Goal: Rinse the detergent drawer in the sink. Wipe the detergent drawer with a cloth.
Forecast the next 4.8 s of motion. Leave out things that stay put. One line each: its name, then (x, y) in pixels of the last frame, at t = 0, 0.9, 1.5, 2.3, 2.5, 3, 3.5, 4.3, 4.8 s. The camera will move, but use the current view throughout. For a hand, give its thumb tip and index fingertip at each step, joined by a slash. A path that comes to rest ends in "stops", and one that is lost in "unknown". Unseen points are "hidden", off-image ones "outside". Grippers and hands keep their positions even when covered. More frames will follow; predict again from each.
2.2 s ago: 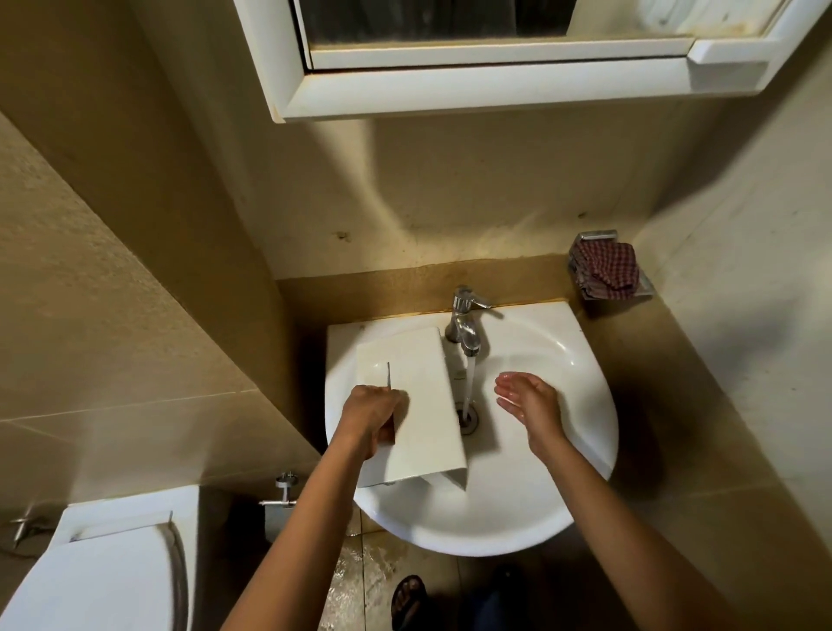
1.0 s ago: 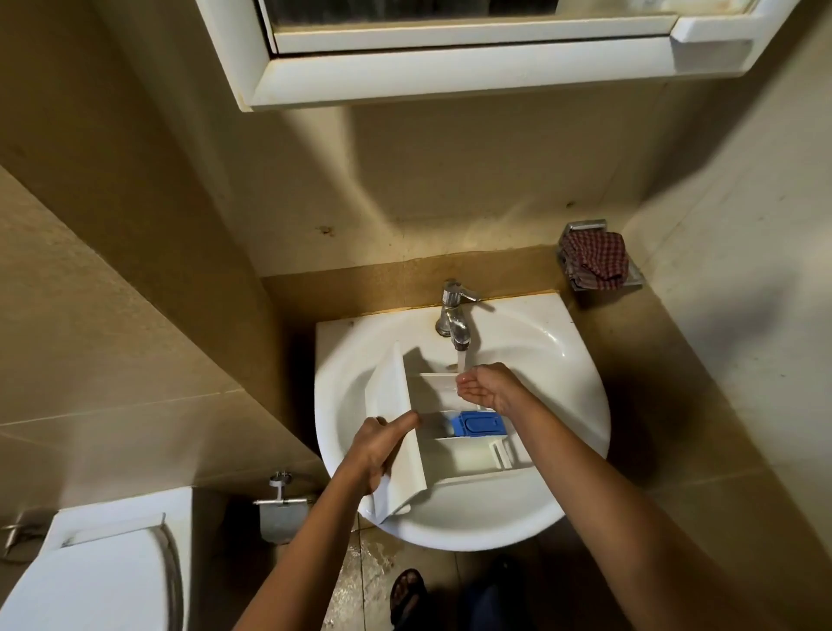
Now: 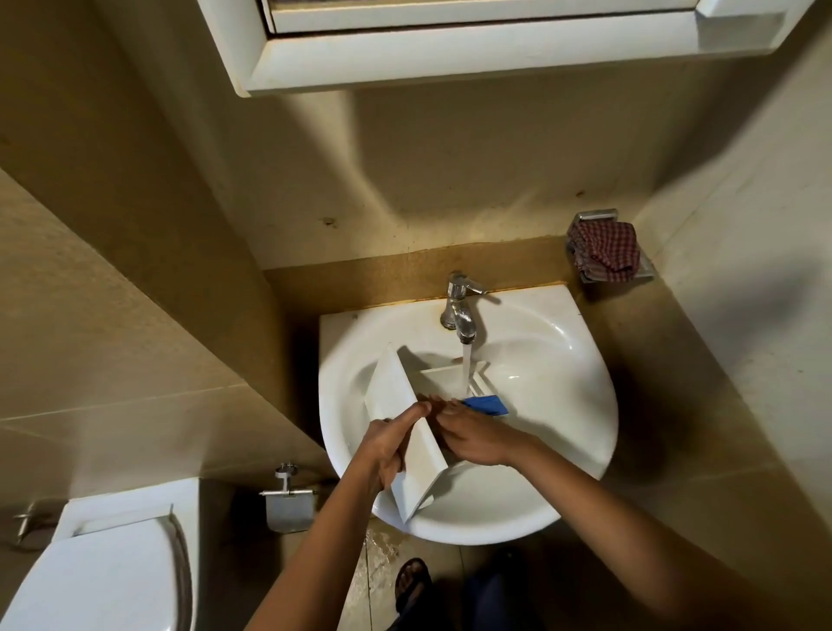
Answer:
white detergent drawer: (429, 416) (441, 426) (442, 430) (437, 428) (437, 431) (404, 406) (409, 413) (408, 391) (425, 397)
left hand: (434, 407)/(423, 420) (443, 412)/(424, 426) (445, 409)/(425, 421) (444, 409)/(424, 422) (447, 408)/(427, 427) (452, 405)/(392, 404) (420, 385)/(394, 405) (479, 429)/(399, 368) (462, 389)/(408, 387)
right hand: (435, 425)/(421, 409) (465, 348)/(458, 340) (472, 359)/(464, 359) (480, 436)/(470, 445) (483, 370)/(473, 370) (481, 339)/(480, 347) (463, 315)/(465, 306) (511, 395)/(507, 386) (559, 329)/(561, 311)

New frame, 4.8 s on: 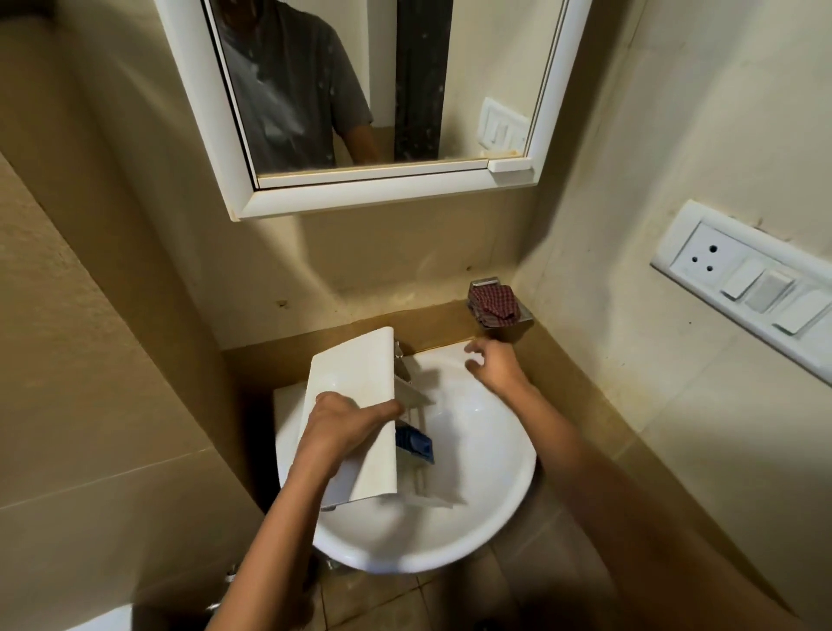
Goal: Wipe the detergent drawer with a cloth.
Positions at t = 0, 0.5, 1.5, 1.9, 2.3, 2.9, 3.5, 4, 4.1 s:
white detergent drawer: (372, 420) (379, 439) (373, 433) (362, 466) outside hidden hidden hidden hidden
red checkered cloth: (493, 303) (483, 302) (495, 294) (447, 332) (353, 453) outside hidden hidden hidden
left hand: (399, 406)/(359, 418) (362, 417)/(341, 432) (360, 413)/(340, 426) (339, 447)/(329, 459) outside unknown
right hand: (469, 364)/(469, 351) (486, 312)/(487, 297) (517, 257)/(516, 258) (464, 287)/(462, 289) (347, 412)/(346, 422) unknown

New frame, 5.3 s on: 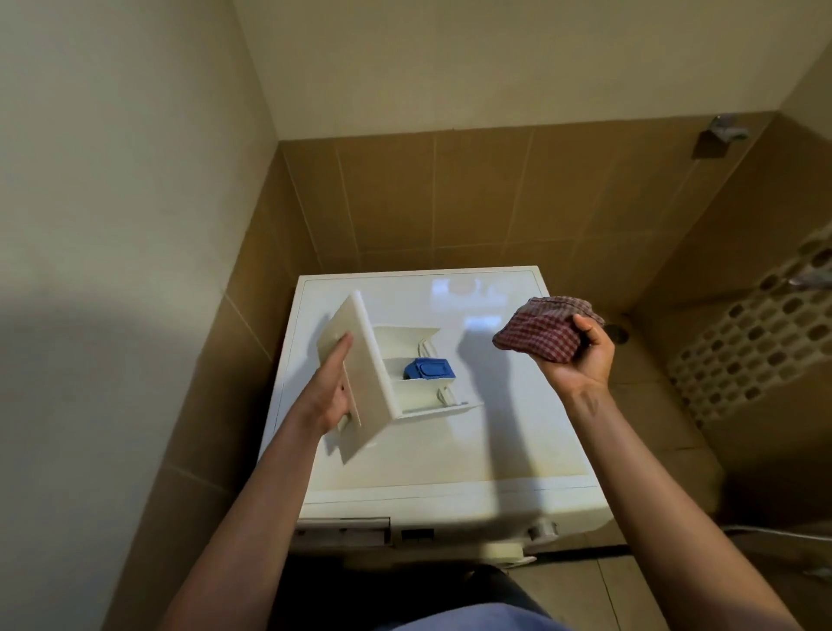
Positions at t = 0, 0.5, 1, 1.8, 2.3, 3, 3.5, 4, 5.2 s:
white detergent drawer: (387, 373) (402, 346) (403, 345) (396, 342) (398, 345) (403, 347) (415, 342) (432, 327) (441, 320)
red checkered cloth: (546, 329) (537, 277) (449, 261) (421, 390) (416, 319) (389, 366) (413, 414) (486, 392) (432, 355)
left hand: (357, 335)/(364, 345) (400, 306)/(396, 318) (390, 309)/(384, 307) (361, 319)/(367, 316) (364, 322)/(371, 319) (345, 312)/(379, 323) (366, 324)/(376, 328) (389, 334)/(383, 354) (384, 341)/(399, 352)
right hand: (563, 322)/(537, 305) (559, 265)/(538, 248) (447, 289)/(447, 275) (382, 378)/(378, 325) (402, 283)/(417, 253) (358, 332)/(372, 293) (377, 380)/(384, 374) (461, 358)/(472, 352) (442, 375)/(432, 341)

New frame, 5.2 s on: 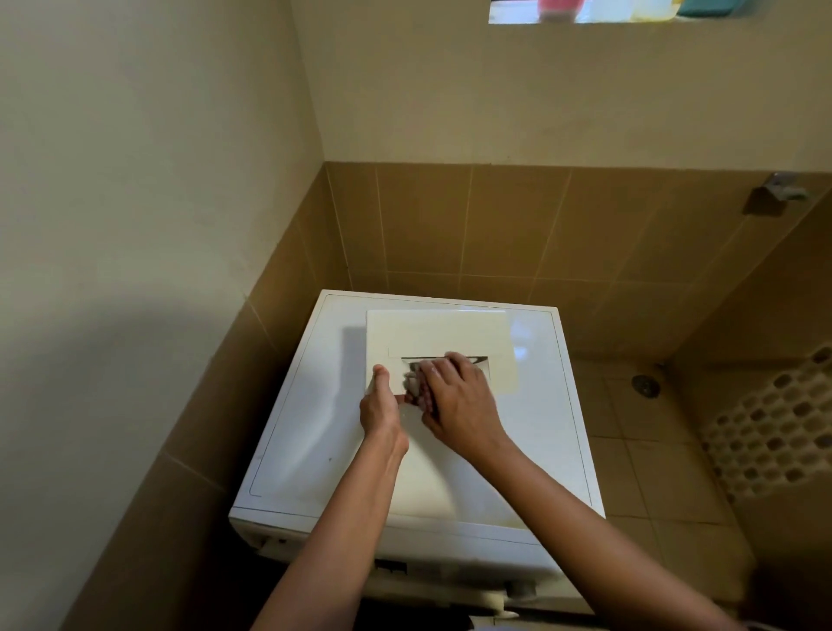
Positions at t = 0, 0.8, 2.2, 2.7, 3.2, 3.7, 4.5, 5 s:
white detergent drawer: (438, 354) (442, 355) (434, 347) (417, 348) (405, 351) (392, 350) (403, 369) (400, 373)
red checkered cloth: (422, 388) (430, 386) (402, 370) (427, 397) (456, 350) (405, 320) (436, 356) (485, 279)
left hand: (379, 367)/(395, 379) (387, 371)/(401, 386) (380, 366)/(388, 378) (355, 342)/(356, 359) (348, 326)/(349, 346) (360, 332)/(348, 344) (374, 332)/(369, 323) (377, 336)/(371, 332)
right hand: (429, 410)/(425, 374) (434, 404)/(420, 370) (412, 388)/(407, 356) (436, 407)/(421, 392) (450, 367)/(448, 330) (387, 330)/(409, 307) (438, 321)/(428, 315) (516, 240)/(491, 239)

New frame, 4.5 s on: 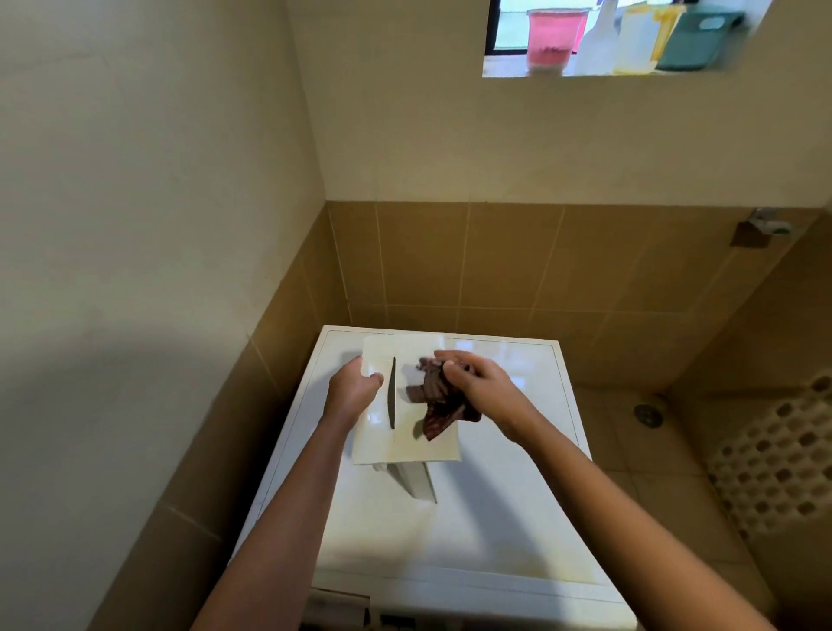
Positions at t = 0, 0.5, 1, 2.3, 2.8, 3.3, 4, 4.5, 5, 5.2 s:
red checkered cloth: (443, 397) (491, 318) (467, 316) (445, 335) (427, 383) (438, 379) (412, 365) (397, 362) (432, 373) (417, 400)
left hand: (379, 371)/(373, 361) (383, 376)/(377, 372) (376, 383)/(375, 359) (376, 381)/(364, 370) (375, 378)/(364, 369) (376, 378)/(366, 369) (374, 381)/(365, 369) stops
right hand: (445, 362)/(434, 355) (520, 281)/(495, 279) (468, 315)/(459, 284) (455, 344)/(444, 312) (419, 372)/(416, 357) (448, 371)/(470, 308) (401, 339)/(403, 315) (389, 346)/(386, 324) (418, 376)/(424, 344) (396, 417)/(403, 374)

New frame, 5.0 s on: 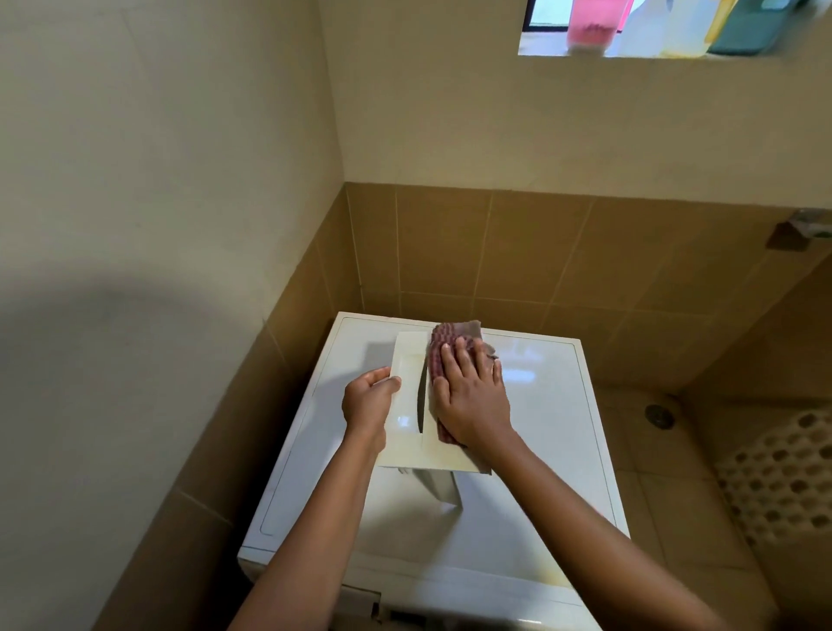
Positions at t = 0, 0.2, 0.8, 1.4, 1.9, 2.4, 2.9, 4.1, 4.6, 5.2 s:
white detergent drawer: (435, 411) (435, 407) (438, 410) (448, 409) (444, 409) (440, 415) (432, 423) (409, 451) (429, 472) (429, 464)
red checkered cloth: (455, 371) (440, 400) (422, 360) (425, 413) (429, 443) (474, 416) (452, 370) (375, 515) (400, 544) (460, 468)
left hand: (397, 377)/(390, 371) (394, 382)/(393, 371) (373, 358)/(409, 373) (408, 369)/(407, 381) (403, 373)/(402, 373) (401, 369)/(398, 374) (382, 381)/(384, 392) (357, 418)/(372, 438) (383, 414)/(401, 442) (408, 425)/(404, 441)
right hand: (441, 374)/(448, 340) (418, 417)/(426, 372) (396, 370)/(408, 334) (371, 454)/(410, 396) (419, 476)/(414, 439) (444, 412)/(482, 378) (453, 334)/(460, 344) (367, 468)/(380, 480) (376, 502)/(390, 518) (467, 466)/(458, 449)

